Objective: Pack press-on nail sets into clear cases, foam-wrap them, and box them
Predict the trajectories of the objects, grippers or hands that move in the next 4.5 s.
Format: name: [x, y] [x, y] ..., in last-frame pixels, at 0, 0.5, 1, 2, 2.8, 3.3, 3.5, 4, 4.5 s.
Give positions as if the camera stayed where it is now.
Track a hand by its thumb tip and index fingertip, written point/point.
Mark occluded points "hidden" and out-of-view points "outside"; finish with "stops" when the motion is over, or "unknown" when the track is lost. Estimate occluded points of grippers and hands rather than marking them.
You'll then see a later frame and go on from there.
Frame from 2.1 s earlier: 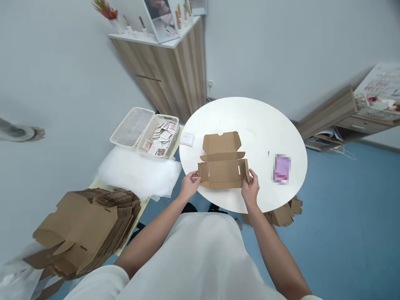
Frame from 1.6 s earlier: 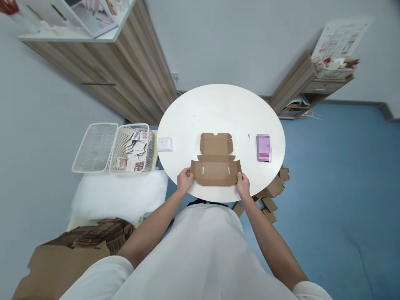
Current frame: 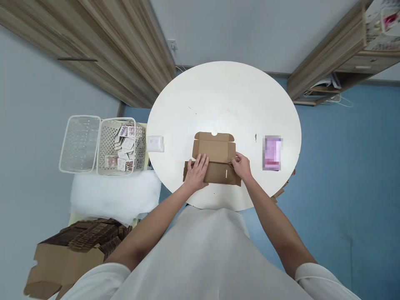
brown cardboard mailer box: [214, 161] [211, 171] [204, 174] [200, 177] [202, 177] [206, 175] [208, 176] [212, 173] [217, 168]
left hand: [207, 184]/[210, 159] [203, 192]/[207, 170] [183, 185]/[180, 175] [183, 185]/[184, 180] [191, 201]/[191, 171] [198, 201]/[195, 172] [200, 204]/[197, 174] [202, 203]/[199, 172] [203, 185]/[200, 173]
right hand: [234, 159]/[232, 154] [218, 195]/[220, 173] [213, 198]/[215, 178] [206, 206]/[208, 178] [213, 196]/[231, 178] [220, 192]/[225, 184] [221, 191]/[225, 189] [225, 188]/[227, 189] [229, 187]/[232, 178]

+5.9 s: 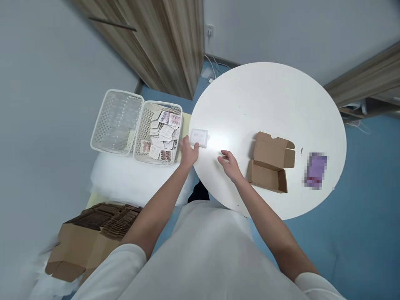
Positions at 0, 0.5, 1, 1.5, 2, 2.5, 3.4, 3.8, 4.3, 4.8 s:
brown cardboard mailer box: [270, 164] [270, 164] [270, 164] [270, 164] [270, 164] [270, 166] [268, 174] [264, 185] [260, 183] [266, 186]
white foam-wrapped packet: [199, 137] [203, 140] [269, 156] [270, 182] [265, 180] [270, 186] [270, 186] hidden hidden hidden
left hand: [197, 144]/[189, 136] [199, 145]/[196, 137] [263, 161]/[261, 151] [264, 189]/[266, 176] [257, 191]/[257, 184] [263, 180]/[261, 174] [256, 157]/[260, 164] [261, 188]/[257, 179] [255, 196]/[250, 181] [259, 206]/[257, 184]
right hand: [220, 157]/[222, 152] [208, 146]/[211, 138] [275, 165]/[280, 153] [274, 188]/[275, 180] [270, 189]/[265, 181] [286, 185]/[291, 176] [318, 175]/[292, 171] [296, 196]/[282, 186] [277, 202]/[276, 190] [281, 213]/[287, 192]

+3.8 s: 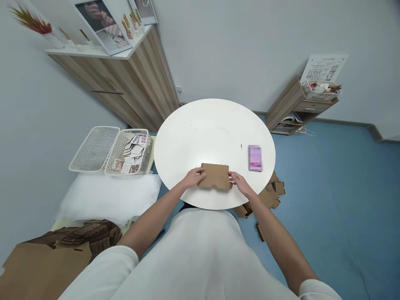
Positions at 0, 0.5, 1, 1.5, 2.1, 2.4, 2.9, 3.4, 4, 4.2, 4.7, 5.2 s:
brown cardboard mailer box: [216, 176] [214, 177] [216, 177] [215, 177] [215, 178] [213, 178] [204, 179] [211, 186] [231, 188] [265, 200] [290, 202] [288, 198]
left hand: [206, 174]/[206, 170] [206, 185]/[203, 175] [207, 189]/[204, 173] [204, 177]/[203, 173] [201, 172]/[202, 173] [200, 174]/[200, 171] [191, 179]/[193, 172] [201, 188]/[199, 179] [220, 190]/[218, 180] [253, 202]/[250, 188] [277, 203]/[272, 189] [247, 200]/[245, 192]
right hand: [233, 174]/[227, 173] [225, 187]/[226, 179] [227, 193]/[231, 176] [229, 172]/[229, 181] [230, 175]/[226, 174] [227, 181]/[227, 173] [217, 186]/[220, 177] [222, 199]/[231, 191] [242, 199]/[246, 193] [275, 214]/[278, 209] [293, 220]/[298, 218] [282, 214]/[283, 209]

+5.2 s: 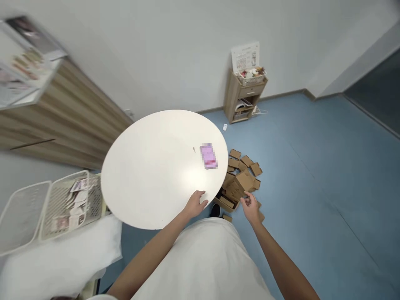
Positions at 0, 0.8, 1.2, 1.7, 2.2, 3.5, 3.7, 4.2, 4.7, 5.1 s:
press-on nail set card: hidden hidden hidden hidden [80, 199] [52, 265] [78, 256] [125, 222] [138, 206] [134, 200]
left hand: [207, 201]/[206, 193] [76, 283]/[78, 275] [56, 287]/[59, 280] [62, 220]/[64, 216] [78, 206]/[79, 199] [53, 263]/[67, 247] [71, 253]/[85, 244] [116, 216]/[123, 216] [131, 208]/[136, 204] [127, 205]/[131, 205]
right hand: [243, 199]/[244, 193] [84, 269]/[93, 260] [65, 253]/[76, 245] [65, 213]/[77, 202] [78, 206]/[92, 196] [53, 269]/[64, 258] [81, 258]/[81, 250] [133, 219]/[137, 207] [147, 204]/[152, 199] [138, 204]/[147, 190]

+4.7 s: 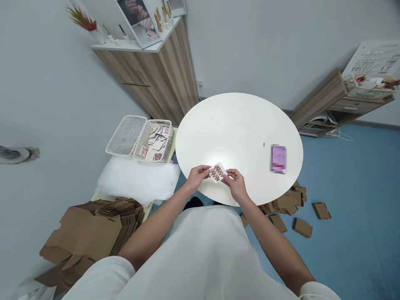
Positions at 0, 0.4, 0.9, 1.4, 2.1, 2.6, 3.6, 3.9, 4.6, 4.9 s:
press-on nail set card: [217, 172] [212, 165] [193, 157] [187, 158] [187, 150] stops
left hand: [211, 171]/[212, 169] [206, 166]/[205, 167] [190, 163]/[190, 155] [185, 164]/[184, 155] [184, 157]/[184, 148] [185, 157]/[183, 148] [158, 187]/[158, 182] [145, 194]/[146, 189] [136, 182]/[133, 175] [129, 159]/[125, 154]
right hand: [225, 176]/[227, 173] [217, 171]/[221, 162] [196, 160]/[202, 154] [189, 163]/[193, 156] [187, 157]/[192, 150] [189, 158]/[194, 150] [178, 180]/[179, 178] [161, 187]/[163, 185] [145, 173]/[148, 170] [137, 153]/[139, 146]

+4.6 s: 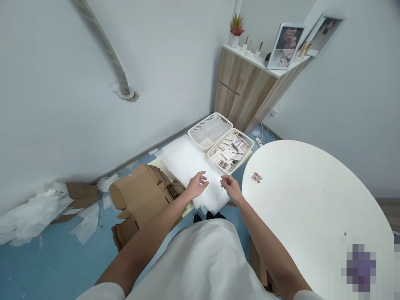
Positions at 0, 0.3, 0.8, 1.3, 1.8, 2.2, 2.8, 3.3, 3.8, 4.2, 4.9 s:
clear plastic hinged case: hidden hidden [211, 137] [211, 138] [219, 168] [243, 209] [308, 261] [328, 261] [340, 265] [347, 267] [326, 252]
left hand: [207, 182]/[206, 172] [210, 156]/[206, 148] [210, 141]/[209, 134] [209, 140]/[205, 132] [215, 168]/[213, 165] [237, 208]/[236, 200] [309, 258]/[304, 246] [324, 257]/[315, 241] [335, 279]/[330, 242] [342, 281]/[339, 249] [317, 263]/[311, 244]
right hand: [222, 181]/[221, 178] [219, 155]/[221, 148] [214, 139]/[214, 136] [214, 137]/[214, 136] [228, 170]/[229, 167] [255, 222]/[252, 215] [297, 262]/[319, 248] [330, 283]/[344, 262] [342, 286]/[350, 268] [348, 288]/[356, 273] [350, 258]/[331, 248]

